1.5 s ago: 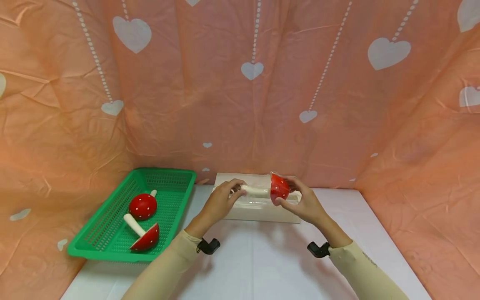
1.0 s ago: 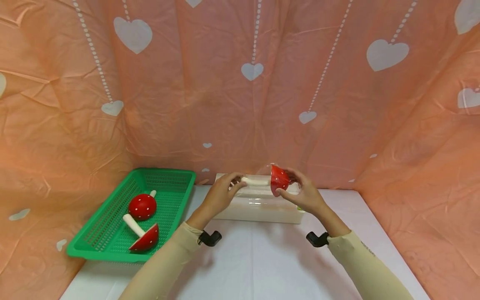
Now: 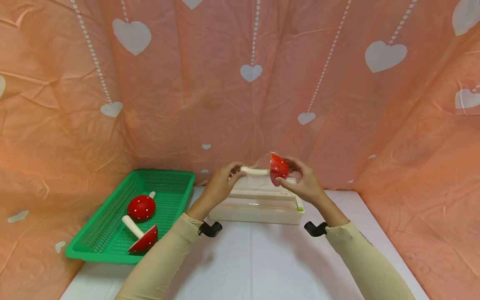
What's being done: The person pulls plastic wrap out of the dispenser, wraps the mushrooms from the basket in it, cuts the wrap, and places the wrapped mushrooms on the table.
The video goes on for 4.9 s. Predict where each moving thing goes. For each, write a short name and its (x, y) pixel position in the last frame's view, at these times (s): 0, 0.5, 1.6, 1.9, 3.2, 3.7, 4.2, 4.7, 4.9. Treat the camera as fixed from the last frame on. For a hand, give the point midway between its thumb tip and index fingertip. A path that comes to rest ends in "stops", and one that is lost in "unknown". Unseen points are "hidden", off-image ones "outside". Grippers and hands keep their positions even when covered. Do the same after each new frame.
red-capped toy mushroom with white stem: (271, 171) (272, 168) (274, 175) (273, 192) (267, 228) (264, 224) stops
sheet of clear plastic wrap: (258, 183) (258, 181) (261, 187) (262, 203) (258, 220) (256, 221) stops
left hand: (243, 171) (243, 167) (244, 174) (243, 190) (240, 228) (237, 221) (232, 222) (240, 230) (239, 230)
right hand: (276, 171) (277, 167) (279, 175) (277, 190) (271, 224) (269, 226) (267, 227) stops

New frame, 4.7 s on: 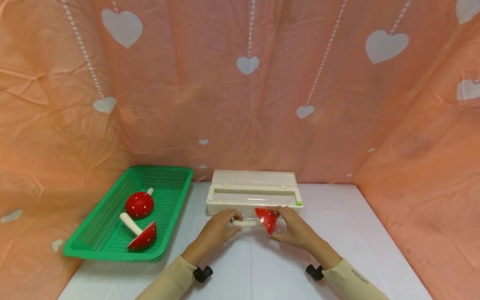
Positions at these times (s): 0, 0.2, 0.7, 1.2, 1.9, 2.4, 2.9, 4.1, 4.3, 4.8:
red-capped toy mushroom with white stem: (260, 222) (259, 222) (258, 227) (258, 228) (261, 228) (275, 225) stops
sheet of clear plastic wrap: (251, 221) (249, 221) (250, 225) (251, 227) (254, 227) (265, 228) stops
left hand: (239, 226) (238, 226) (238, 232) (234, 235) (234, 230) (240, 218) (260, 206) (285, 205) stops
right hand: (265, 224) (265, 226) (263, 230) (263, 229) (265, 229) (276, 225) (299, 210) (298, 206) stops

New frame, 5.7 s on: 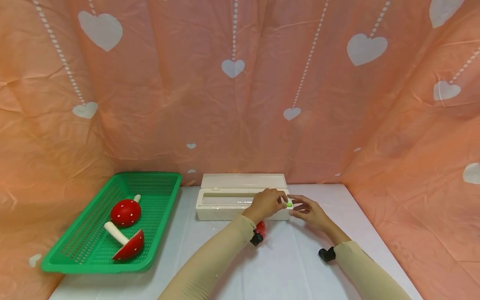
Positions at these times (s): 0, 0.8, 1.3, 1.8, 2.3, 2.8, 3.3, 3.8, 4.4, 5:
small green slide cutter: (289, 204) (290, 205) (289, 205) (288, 204) (288, 205) (287, 205) (285, 204) (281, 206) stops
left hand: (284, 205) (284, 205) (283, 205) (283, 206) (283, 206) (283, 206) (279, 206) (274, 206) stops
right hand: (287, 205) (287, 205) (285, 205) (284, 206) (281, 206) (281, 206) (281, 207) (277, 209) stops

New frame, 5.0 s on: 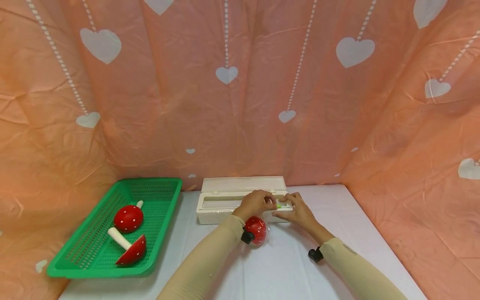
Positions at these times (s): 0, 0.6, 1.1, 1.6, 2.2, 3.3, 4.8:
sheet of clear plastic wrap: (261, 233) (261, 233) (261, 233) (261, 233) (261, 233) (261, 233) (245, 230)
small green slide cutter: (278, 207) (276, 207) (222, 206) (207, 206) (208, 206) (200, 206) (199, 206)
left hand: (273, 208) (269, 207) (219, 208) (201, 208) (204, 207) (194, 207) (221, 233)
right hand: (275, 210) (275, 210) (273, 209) (273, 210) (274, 210) (274, 210) (275, 224)

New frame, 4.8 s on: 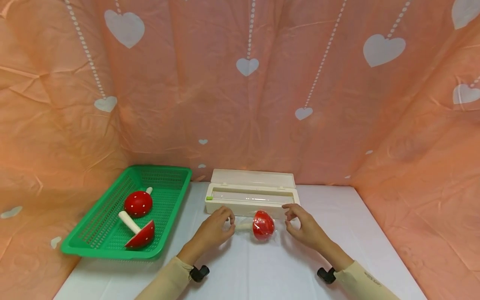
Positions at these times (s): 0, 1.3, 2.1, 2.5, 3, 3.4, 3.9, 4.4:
left hand: (230, 226) (239, 230) (245, 226) (242, 235) (239, 229) (236, 225) stops
right hand: (284, 221) (265, 225) (262, 224) (263, 227) (266, 230) (266, 227) (262, 220) (261, 221)

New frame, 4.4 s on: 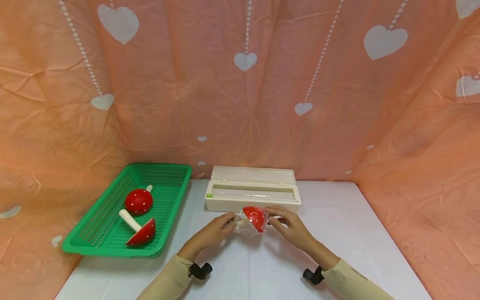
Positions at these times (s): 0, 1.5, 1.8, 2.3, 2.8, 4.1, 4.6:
red-capped toy mushroom with white stem: (252, 220) (259, 216) (260, 216) (259, 218) (258, 221) (265, 216) (265, 217)
sheet of clear plastic wrap: (251, 223) (255, 221) (255, 220) (255, 222) (255, 226) (263, 223) (263, 223)
left hand: (235, 224) (237, 229) (237, 228) (239, 232) (243, 238) (254, 237) (256, 239)

